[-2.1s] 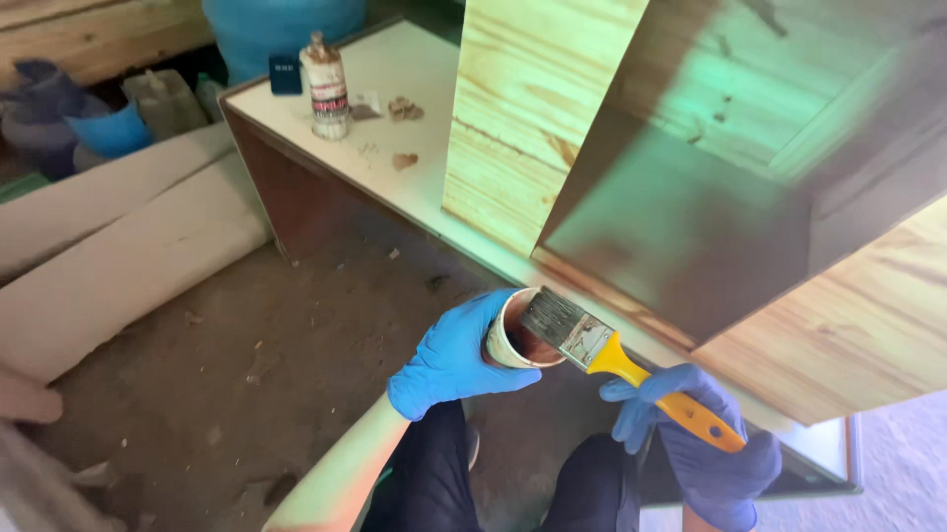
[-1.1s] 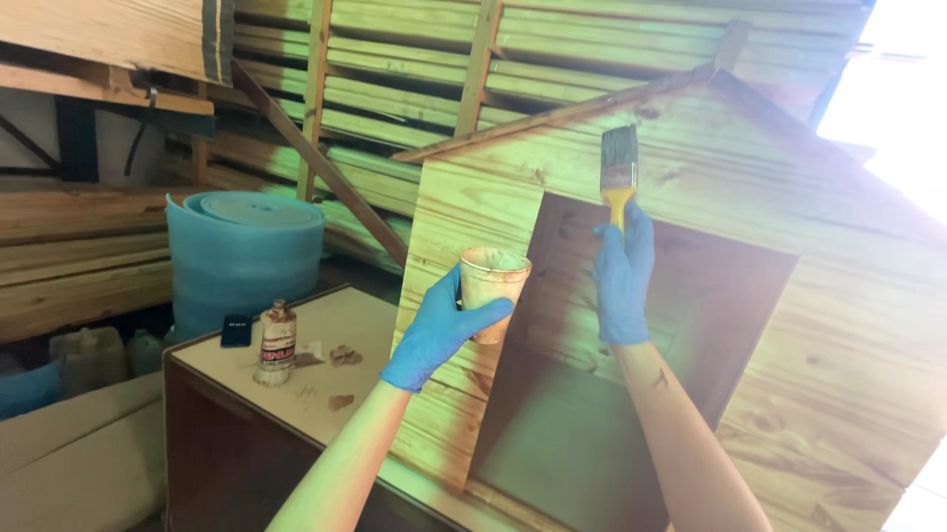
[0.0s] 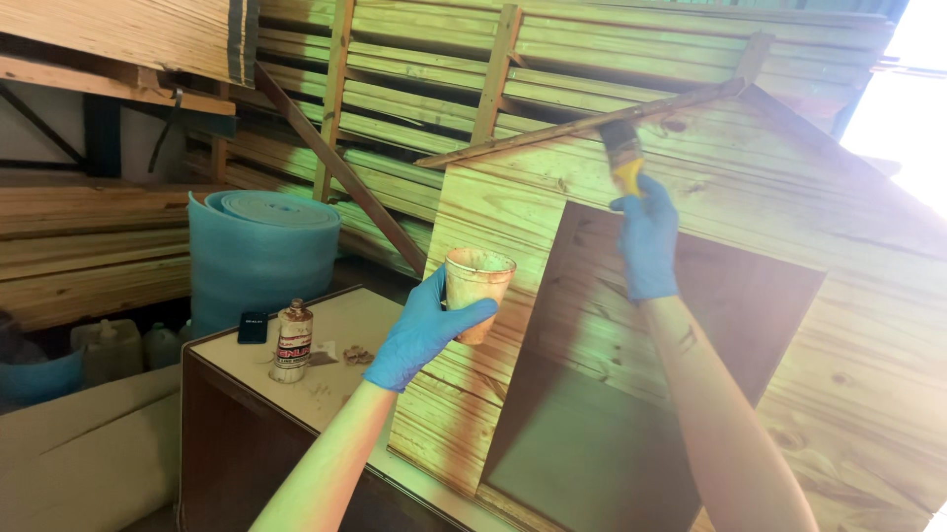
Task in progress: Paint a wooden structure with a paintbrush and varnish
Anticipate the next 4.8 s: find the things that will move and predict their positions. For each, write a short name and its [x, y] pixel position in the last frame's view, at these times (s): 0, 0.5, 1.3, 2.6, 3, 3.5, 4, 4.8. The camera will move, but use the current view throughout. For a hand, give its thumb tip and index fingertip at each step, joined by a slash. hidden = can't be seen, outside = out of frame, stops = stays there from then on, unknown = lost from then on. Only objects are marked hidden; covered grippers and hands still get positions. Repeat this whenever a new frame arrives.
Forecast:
yellow-handled paintbrush: [626, 173] [637, 171] [640, 172] [596, 174] [515, 204] [608, 179] [554, 189] [642, 169]
stained paper cup: [476, 293] [474, 282] [462, 283] [448, 286] [438, 286] [433, 290] [432, 294] [438, 296]
left hand: [497, 313]/[480, 279] [495, 302]/[477, 267] [485, 299]/[466, 271] [476, 301]/[457, 270] [468, 298]/[449, 270] [461, 303]/[440, 275] [456, 307]/[436, 282] [451, 306]/[443, 280]
right hand: [626, 201]/[636, 178] [627, 204]/[642, 178] [631, 206]/[636, 179] [588, 201]/[601, 184] [522, 225]/[527, 206] [598, 205]/[613, 187] [553, 215]/[560, 193] [632, 206]/[656, 173]

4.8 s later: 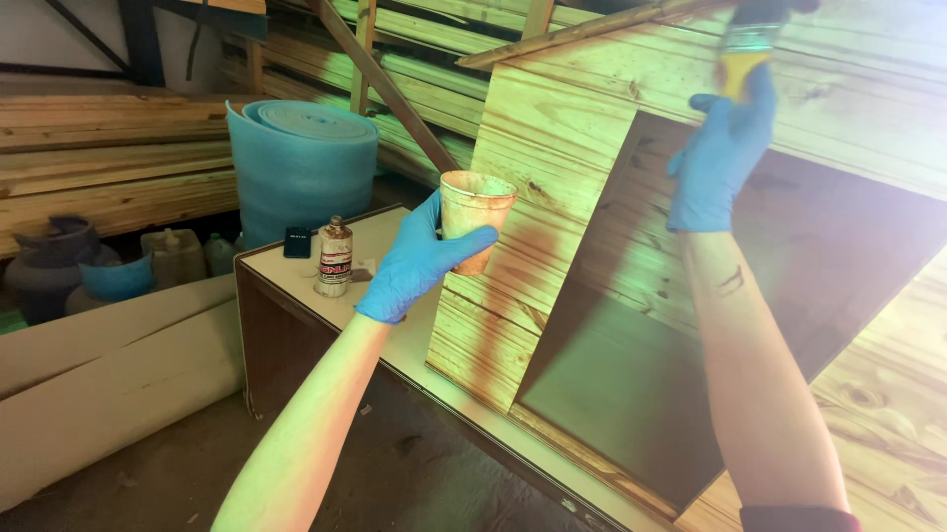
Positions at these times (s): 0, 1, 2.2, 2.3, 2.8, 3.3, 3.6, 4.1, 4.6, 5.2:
yellow-handled paintbrush: [741, 62] [640, 98] [534, 127] [545, 147] [591, 371] outside outside outside [516, 506] [537, 294]
stained paper cup: [475, 219] [486, 213] [457, 248] [452, 270] [479, 428] outside outside outside [441, 500] [467, 303]
left hand: [489, 231]/[481, 201] [505, 231]/[494, 194] [469, 262]/[463, 235] [465, 285]/[458, 258] [487, 467]/[486, 404] outside/[492, 525] outside outside/[484, 527] outside/[449, 462] [481, 337]/[466, 290]
right hand: [719, 112]/[758, 68] [626, 132]/[652, 101] [538, 164]/[546, 125] [547, 187]/[553, 157] [669, 442]/[623, 375] outside outside outside outside [567, 354]/[554, 299]

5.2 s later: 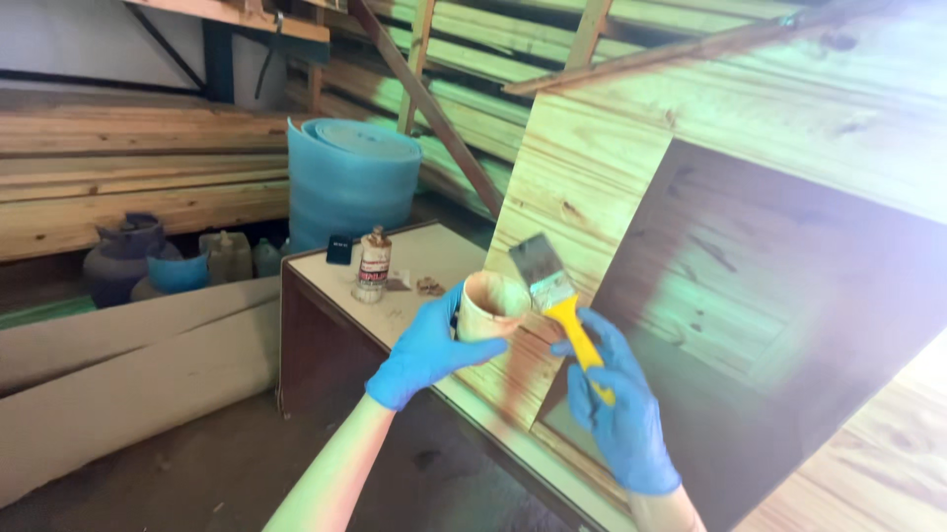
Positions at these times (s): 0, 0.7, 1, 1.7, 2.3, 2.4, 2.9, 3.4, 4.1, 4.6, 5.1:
yellow-handled paintbrush: [561, 307] [581, 124] [546, 143] [599, 121] [560, 133] [561, 127] [555, 138] [530, 143] [530, 143] [544, 141] [528, 140]
stained paper cup: [491, 310] [497, 228] [484, 228] [483, 231] [471, 229] [473, 229] [468, 232] [463, 231] [461, 238] stops
left hand: [503, 344]/[492, 299] [517, 243]/[498, 213] [505, 245]/[484, 219] [502, 247]/[481, 223] [494, 246]/[473, 225] [494, 247]/[473, 226] [493, 249]/[472, 227] [487, 246]/[467, 222] [486, 252]/[465, 231] [473, 248]/[464, 221] [472, 249]/[461, 218]
right hand: [587, 368]/[578, 314] [560, 159]/[589, 130] [544, 173]/[559, 143] [584, 157]/[609, 127] [545, 165]/[565, 137] [547, 159]/[569, 130] [539, 171]/[559, 141] [529, 176]/[542, 145] [521, 174]/[538, 144] [534, 174]/[552, 145] [526, 168]/[534, 142]

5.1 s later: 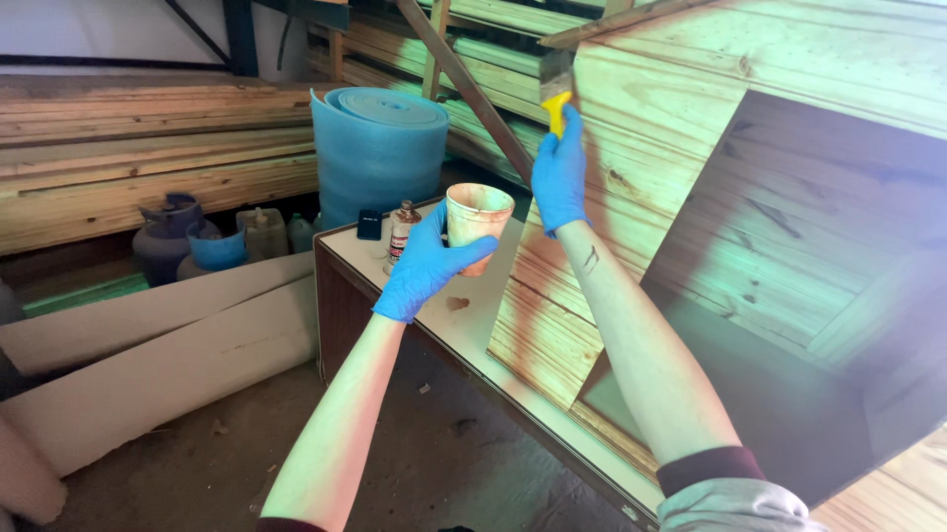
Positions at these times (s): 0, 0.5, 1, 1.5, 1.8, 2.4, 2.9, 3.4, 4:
yellow-handled paintbrush: [556, 102] [590, 91] [584, 77] [618, 80] [564, 89] [629, 82] [575, 80] [571, 126] [658, 409]
stained paper cup: [476, 225] [480, 228] [485, 226] [493, 231] [486, 229] [485, 232] [484, 234] [490, 246] [505, 402]
left hand: [491, 238]/[479, 200] [498, 247]/[483, 210] [499, 246]/[491, 209] [507, 250]/[498, 214] [502, 246]/[492, 209] [499, 250]/[491, 214] [497, 253]/[489, 214] [508, 268]/[489, 240] [519, 443]/[516, 387]
right hand: [555, 136]/[564, 103] [582, 133]/[594, 100] [585, 113]/[593, 82] [600, 125]/[624, 90] [564, 127]/[573, 92] [614, 126]/[638, 91] [572, 120]/[583, 85] [579, 166]/[585, 132] [675, 502]/[663, 476]

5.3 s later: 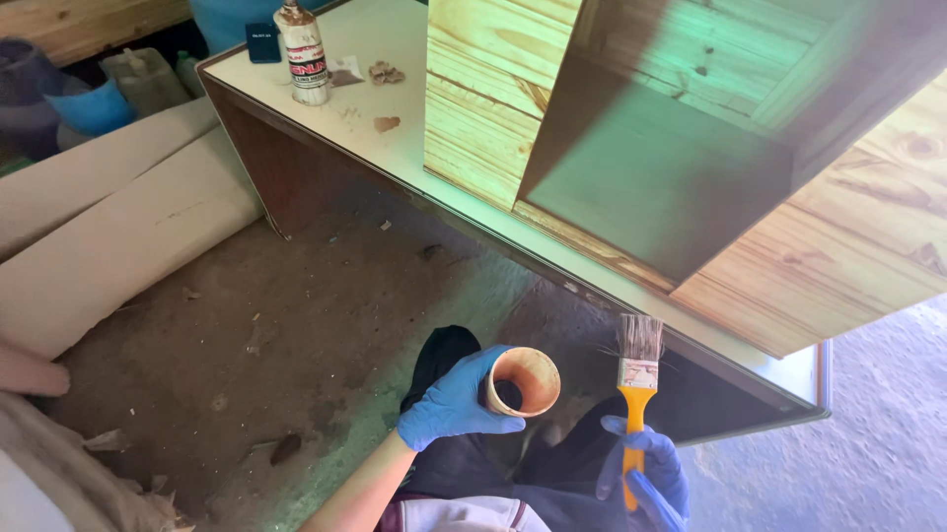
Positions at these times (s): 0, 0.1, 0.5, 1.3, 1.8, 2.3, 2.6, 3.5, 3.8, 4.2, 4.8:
yellow-handled paintbrush: [636, 395] [632, 397] [629, 425] [559, 360] [507, 213] [466, 154] [451, 152] [412, 146] [409, 138] [403, 147] [399, 161]
stained paper cup: [521, 383] [520, 384] [543, 393] [455, 338] [417, 197] [410, 161] [386, 143] [364, 135] [368, 140] [375, 156] [381, 168]
left hand: [523, 421]/[529, 357] [521, 422]/[526, 360] [549, 422]/[558, 366] [466, 366]/[454, 315] [425, 223]/[419, 174] [415, 178]/[411, 143] [395, 156]/[389, 129] [376, 146]/[371, 130] [386, 151]/[375, 126] [388, 168]/[373, 142] [385, 180]/[369, 157]
right hand: [629, 478]/[627, 447] [622, 478]/[621, 443] [628, 470]/[646, 446] [565, 388]/[558, 381] [511, 236]/[512, 230] [476, 168]/[475, 170] [461, 165]/[462, 166] [412, 158]/[420, 156] [415, 148]/[422, 148] [410, 157]/[416, 155] [408, 170]/[411, 164]

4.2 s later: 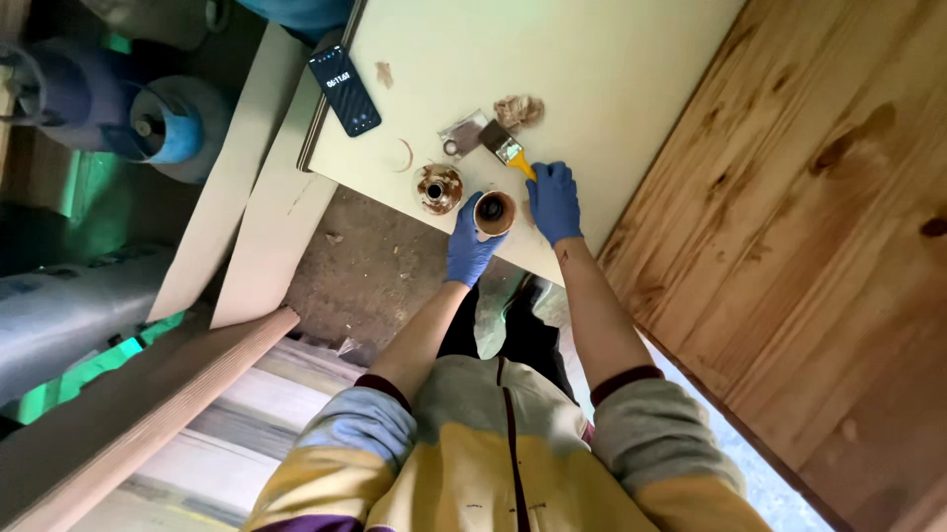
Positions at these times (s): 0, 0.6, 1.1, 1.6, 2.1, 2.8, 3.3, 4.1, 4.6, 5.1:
stained paper cup: [493, 214] [502, 225] [514, 211] [519, 206] [528, 213] stops
white labeled varnish bottle: [438, 189] [438, 189] [438, 189] [456, 189] [465, 191] [464, 189] [469, 184] [467, 182] [467, 187] [474, 191]
left hand: [512, 228]/[484, 192] [513, 246]/[484, 209] [466, 220]/[400, 185] [472, 199]/[441, 162] [460, 197]/[480, 172] [459, 190]/[488, 172] [465, 188]/[496, 172] [461, 187]/[494, 170] [456, 191]/[486, 168] [478, 199]/[462, 155]
right hand: [530, 179]/[535, 166] [526, 186]/[528, 173] [504, 234]/[523, 180] [506, 229]/[527, 181] [512, 232]/[535, 188] [512, 229]/[534, 188] [512, 227]/[534, 186] [511, 226]/[533, 185] [512, 229]/[534, 182] [520, 245]/[555, 193]

